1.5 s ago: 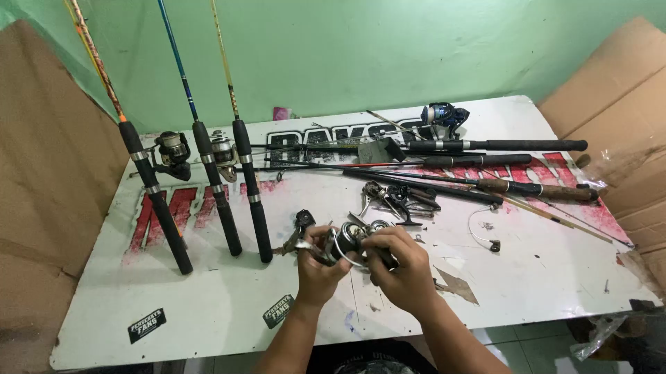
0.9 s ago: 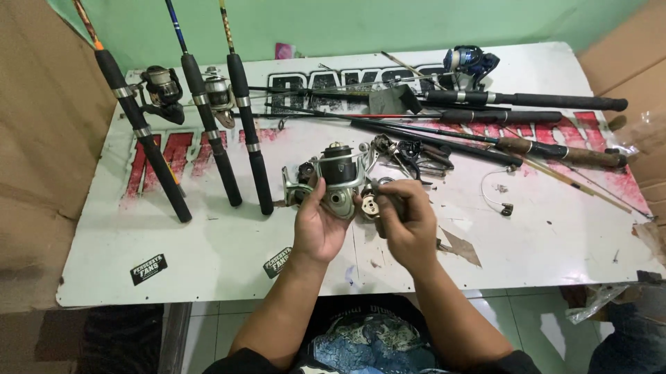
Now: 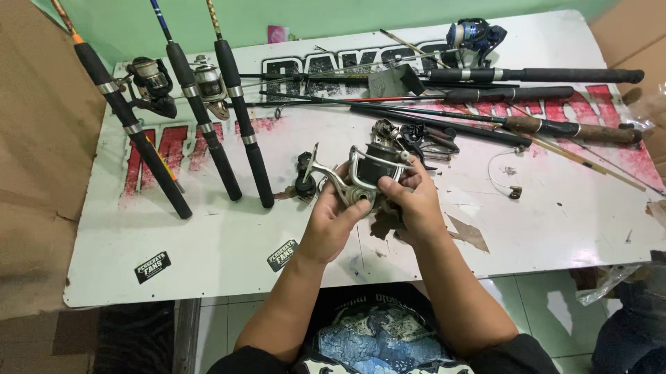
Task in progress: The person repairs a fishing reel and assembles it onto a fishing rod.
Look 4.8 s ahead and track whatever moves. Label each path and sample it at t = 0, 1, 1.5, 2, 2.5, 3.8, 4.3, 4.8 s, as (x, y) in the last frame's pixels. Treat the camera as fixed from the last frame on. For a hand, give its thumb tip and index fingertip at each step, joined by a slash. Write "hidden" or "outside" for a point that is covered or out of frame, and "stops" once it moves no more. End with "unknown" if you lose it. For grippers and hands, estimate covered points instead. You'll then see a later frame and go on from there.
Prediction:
large silver spinning reel with dark spool: (368, 176) (367, 186) (327, 181) (346, 194) (382, 185) (408, 176) (406, 176) (410, 169)
yellow fishing rod with black grip: (226, 60) (226, 60) (226, 60) (226, 60) (226, 60) (291, 104) (341, 128) (343, 126)
left hand: (363, 203)/(356, 161) (349, 205)/(339, 186) (317, 196)/(320, 170) (338, 205)/(331, 179) (354, 203)/(353, 177) (290, 157)/(320, 146) (334, 179)/(343, 165) (340, 179)/(356, 168)
right hand: (384, 180)/(388, 159) (364, 211)/(377, 173) (405, 188)/(412, 158) (390, 198)/(392, 173) (376, 194)/(384, 170) (398, 186)/(414, 153) (395, 189)/(418, 158) (398, 179)/(423, 150)

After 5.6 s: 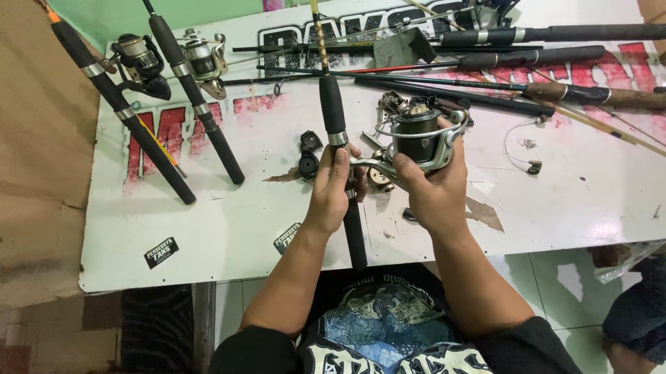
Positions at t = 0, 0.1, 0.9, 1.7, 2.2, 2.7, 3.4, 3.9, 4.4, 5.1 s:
large silver spinning reel with dark spool: (414, 144) (415, 144) (393, 125) (391, 118) (396, 121) (395, 120) (400, 117) (394, 117) (397, 117) (392, 115)
yellow fishing rod with black grip: (331, 101) (329, 101) (298, 95) (289, 120) (300, 122) (303, 128) (307, 129) (303, 131) (306, 135) (304, 137)
left hand: (341, 152)/(357, 155) (344, 153)/(355, 157) (320, 143)/(336, 145) (329, 154)/(338, 151) (338, 157)/(342, 151) (347, 162)/(345, 154) (351, 163)/(348, 154) (349, 165)/(346, 157) stops
right hand: (400, 159)/(429, 118) (399, 159)/(427, 117) (407, 177)/(409, 123) (343, 195)/(357, 175) (345, 192)/(353, 171) (351, 191)/(352, 174) (346, 196)/(361, 168) (353, 193)/(352, 176) (347, 196)/(360, 178) (351, 196)/(357, 179)

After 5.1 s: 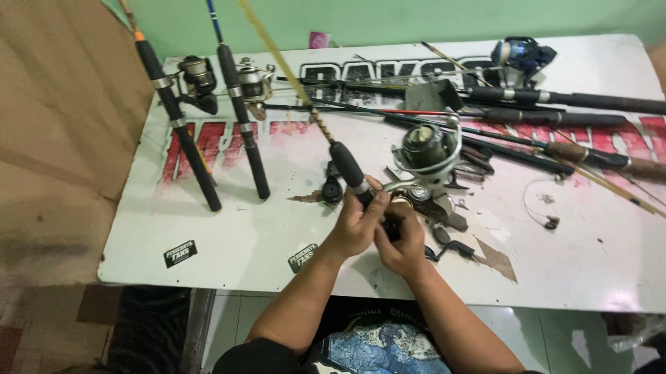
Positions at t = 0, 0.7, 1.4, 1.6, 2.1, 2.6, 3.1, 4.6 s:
large silver spinning reel with dark spool: (427, 155) (428, 154) (424, 149) (412, 145) (419, 150) (418, 152) (418, 152) (429, 155)
left hand: (383, 196)/(381, 190) (386, 199)/(382, 190) (381, 197)/(379, 190) (362, 190)/(372, 189) (377, 193)/(379, 194) (379, 195)/(379, 197) (378, 195)/(377, 196) (387, 197)/(386, 197)

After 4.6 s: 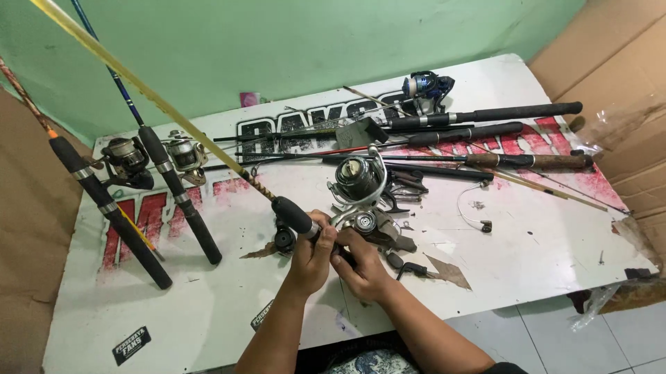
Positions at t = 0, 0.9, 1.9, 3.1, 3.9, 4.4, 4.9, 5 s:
large silver spinning reel with dark spool: (357, 182) (356, 181) (355, 180) (351, 180) (378, 179) (358, 181) (347, 177) (351, 179)
left hand: (328, 229)/(328, 229) (329, 228)/(330, 229) (328, 229)/(328, 230) (326, 227)/(327, 229) (348, 231)/(346, 227) (335, 232)/(335, 235) (330, 230)/(329, 232) (332, 230)/(332, 231)
right hand: (335, 258)/(332, 241) (333, 259)/(336, 243) (337, 257)/(331, 243) (333, 257)/(333, 241) (353, 259)/(355, 238) (336, 263)/(343, 241) (340, 257)/(335, 242) (332, 262)/(339, 241)

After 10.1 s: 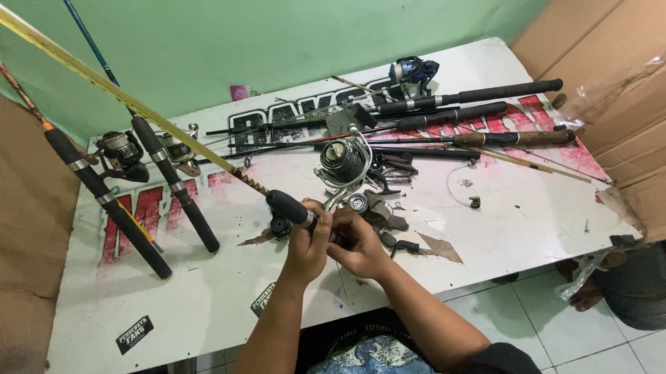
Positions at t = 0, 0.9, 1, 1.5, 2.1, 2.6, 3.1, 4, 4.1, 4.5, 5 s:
large silver spinning reel with dark spool: (343, 165) (340, 162) (339, 163) (341, 162) (340, 162) (333, 164) (323, 164) (311, 166) (309, 165) (313, 166) (321, 169)
yellow fishing rod with black grip: (285, 206) (284, 201) (283, 201) (286, 200) (286, 200) (278, 203) (265, 204) (242, 201) (244, 201) (250, 200) (264, 211)
left hand: (326, 215)/(325, 217) (322, 213)/(323, 216) (320, 212)/(322, 217) (324, 213)/(324, 217) (322, 212)/(322, 216) (316, 214)/(316, 217) (308, 217)/(306, 216) (257, 217)/(282, 210) (231, 220)/(277, 213) (265, 220)/(285, 215) (294, 214)/(296, 222)
right hand: (326, 248)/(329, 226) (325, 244)/(329, 222) (332, 240)/(324, 226) (325, 246)/(328, 223) (324, 243)/(329, 224) (329, 237)/(319, 228) (312, 248)/(319, 229) (308, 249)/(310, 228) (307, 250)/(309, 229) (297, 246)/(303, 225) (302, 248)/(306, 229)

